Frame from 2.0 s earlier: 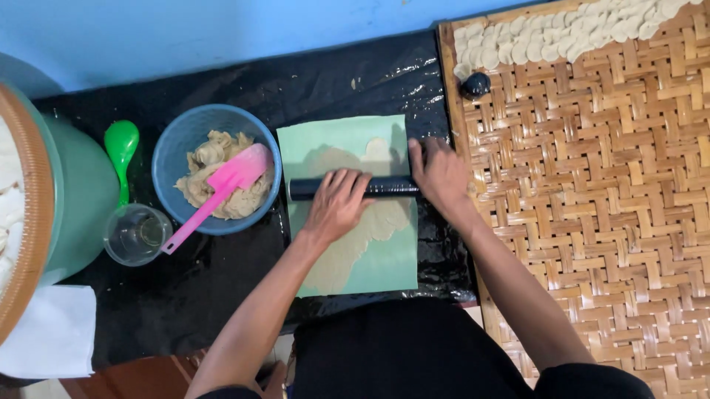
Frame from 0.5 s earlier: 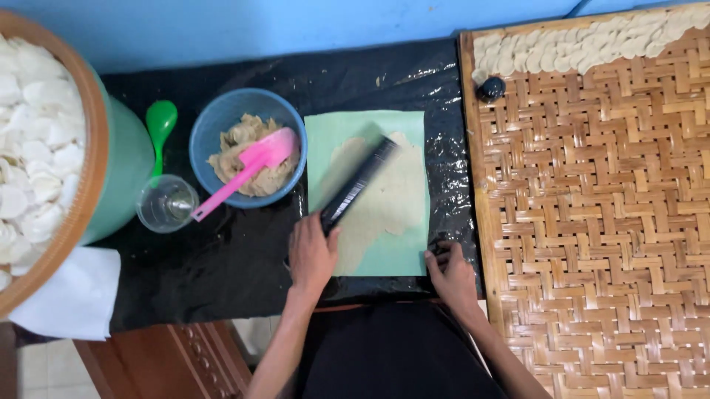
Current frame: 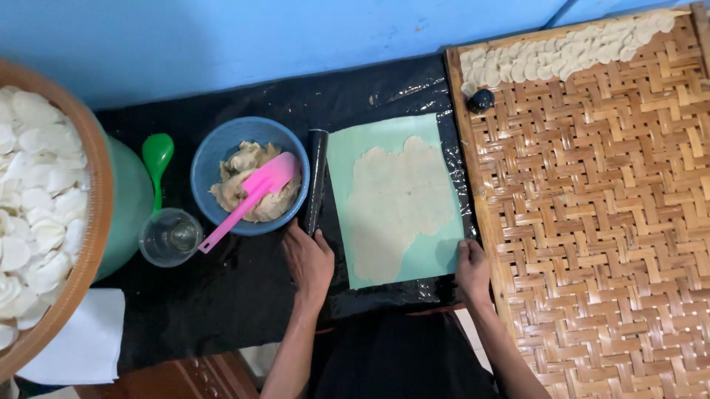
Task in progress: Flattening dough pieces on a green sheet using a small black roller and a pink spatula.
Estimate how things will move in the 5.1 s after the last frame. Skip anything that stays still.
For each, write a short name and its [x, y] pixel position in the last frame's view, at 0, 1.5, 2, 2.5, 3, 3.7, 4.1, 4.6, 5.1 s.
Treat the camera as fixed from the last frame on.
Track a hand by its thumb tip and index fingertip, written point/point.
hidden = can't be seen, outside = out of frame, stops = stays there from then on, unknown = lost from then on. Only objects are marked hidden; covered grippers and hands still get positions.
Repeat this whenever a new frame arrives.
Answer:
pink spatula: [251, 199] [262, 206] [281, 204] [279, 212] [329, 227] [366, 225] [355, 232] [282, 194] [263, 183]
green sheet: [395, 201] [398, 184] [398, 184] [398, 184] [401, 191] [417, 202] [417, 205] [426, 208] [425, 212]
small dough lump: hidden hidden hidden [300, 176] [332, 182] [358, 187] [359, 195] stops
left hand: [320, 231]/[295, 216] [275, 196]/[274, 198] [289, 186]/[286, 201] [283, 196]/[280, 228] [330, 216]/[336, 228] [374, 242]/[363, 208] [360, 240]/[346, 214] [298, 205]/[271, 182] [294, 208]/[294, 196]
right hand: [462, 242]/[457, 246] [301, 196]/[314, 164] [305, 198]/[315, 164] [339, 215]/[335, 194] [444, 254]/[464, 247] [466, 267]/[475, 263] [467, 268]/[476, 263] [477, 272]/[486, 267] [479, 272]/[492, 267]

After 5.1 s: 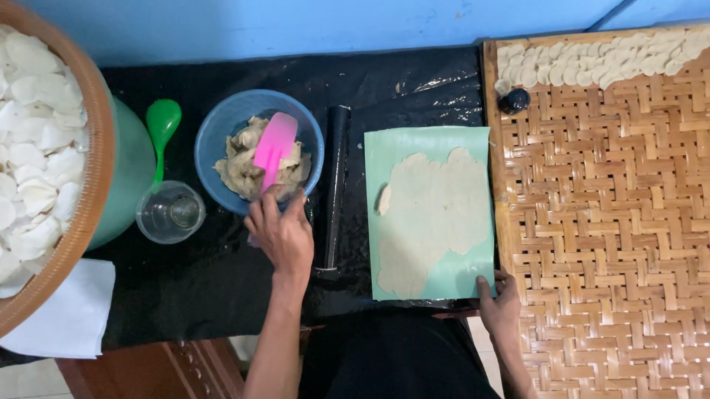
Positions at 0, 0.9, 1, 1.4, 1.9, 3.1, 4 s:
black roller: [333, 187] [385, 195] [383, 199] [389, 191] [384, 178] [394, 189] [401, 182]
left hand: [302, 202]/[302, 189] [351, 212]/[364, 184] [352, 216]/[367, 189] [381, 202]/[366, 167] [370, 180]/[354, 159] [377, 177]/[359, 149] [372, 205]/[368, 176]
right hand: [481, 277]/[494, 273] [443, 207]/[463, 184] [418, 195]/[432, 167] [406, 177]/[412, 148] [403, 122]/[416, 102] [406, 166]/[414, 134] [419, 159]/[430, 143]

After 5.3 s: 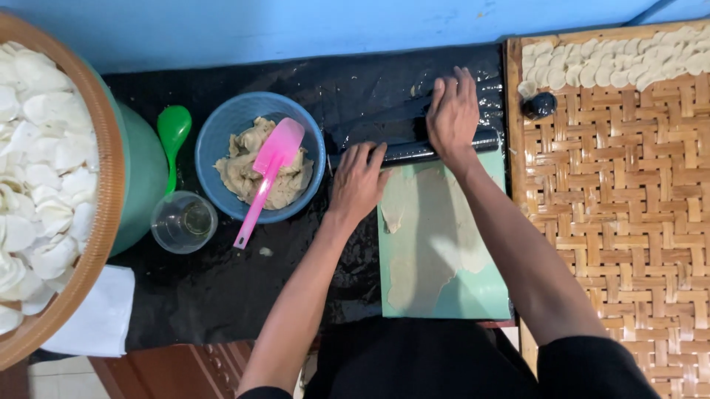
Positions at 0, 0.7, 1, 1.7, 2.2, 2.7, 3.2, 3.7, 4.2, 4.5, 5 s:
black roller: [413, 153] [415, 213] [410, 220] [406, 233] [404, 203] [409, 179] [416, 216] [413, 196] [415, 231] [422, 250] [412, 194]
left hand: [388, 163]/[381, 145] [379, 228]/[380, 202] [382, 241]/[378, 206] [360, 246]/[369, 221] [368, 220]/[367, 194] [376, 169]/[354, 137] [383, 255]/[366, 221] [369, 164]/[348, 137] [379, 234]/[353, 204] [369, 269]/[367, 239] [361, 211]/[358, 186]
right hand: [441, 83]/[445, 81] [426, 193]/[434, 181] [423, 212]/[434, 180] [448, 309]/[439, 256] [412, 216]/[426, 177] [418, 157]/[432, 121] [432, 237]/[445, 203] [417, 155]/[436, 124] [432, 231]/[448, 196] [428, 316]/[448, 244] [416, 230]/[435, 176]

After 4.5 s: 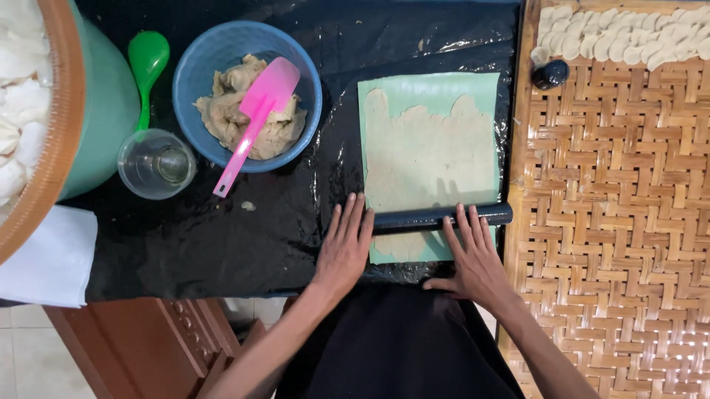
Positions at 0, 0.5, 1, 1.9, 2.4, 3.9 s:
black roller: [422, 219] [416, 160] [411, 156] [414, 203] [411, 195] [409, 209]
left hand: [365, 236]/[366, 206] [361, 175]/[359, 148] [363, 136]/[344, 104] [366, 211]/[359, 180] [364, 217]/[362, 193] [364, 229]/[352, 199]
right hand: [423, 285]/[449, 214] [418, 198]/[442, 142] [426, 128]/[441, 93] [407, 252]/[438, 185] [416, 199]/[432, 170] [424, 221]/[436, 193]

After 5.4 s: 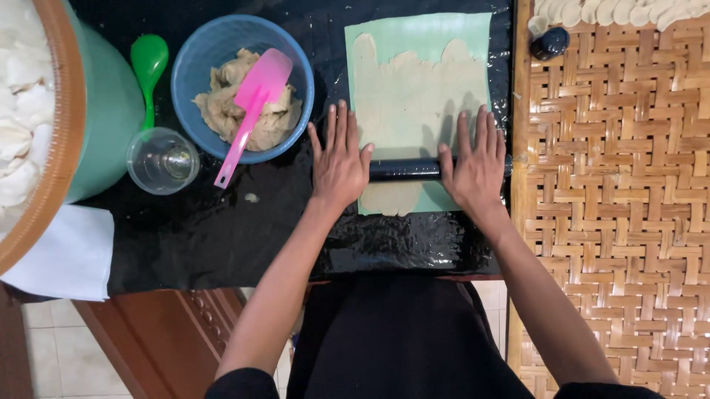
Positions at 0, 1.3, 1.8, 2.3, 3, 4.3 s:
black roller: [419, 170] [421, 200] [418, 231] [429, 234] [420, 233] [420, 233]
pink spatula: [253, 115] [253, 115] [253, 115] [276, 123] [350, 178] [364, 189]
left hand: [369, 147]/[350, 114] [370, 200]/[350, 165] [302, 188]/[274, 166] [267, 155]/[259, 136] [356, 187]/[346, 176] [371, 193]/[363, 185]
right hand: [447, 144]/[467, 111] [448, 201]/[464, 168] [431, 245]/[442, 215] [418, 232]/[436, 212] [424, 194]/[446, 169] [426, 196]/[441, 165]

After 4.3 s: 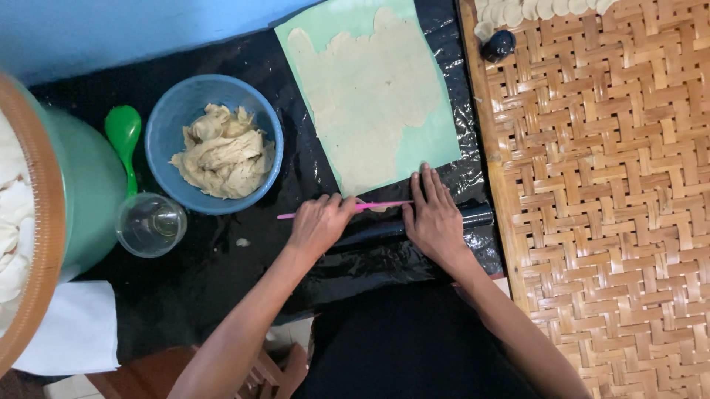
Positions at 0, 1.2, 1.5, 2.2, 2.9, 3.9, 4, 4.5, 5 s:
pink spatula: [346, 208] [308, 228] [302, 238] [302, 235] [306, 234] [267, 201] [283, 208] [298, 221] [221, 204]
small dough scrap: [377, 208] [387, 208] [383, 210] [414, 149] [410, 154] [399, 170] [399, 171] [390, 176] [390, 176]
left hand: [355, 210]/[346, 204] [327, 226]/[305, 235] [321, 232]/[299, 243] [310, 229]/[299, 240] [314, 231]/[302, 242] [271, 207]/[265, 208] [285, 212]/[279, 213] [298, 226]/[294, 226] [226, 201]/[229, 202]
right hand: [408, 205]/[418, 173] [408, 215]/[416, 179] [392, 221]/[392, 207] [414, 153]/[426, 139] [410, 157]/[420, 149] [410, 158]/[409, 156] [410, 158]/[405, 155] [438, 201]/[433, 185] [373, 203]/[370, 193]

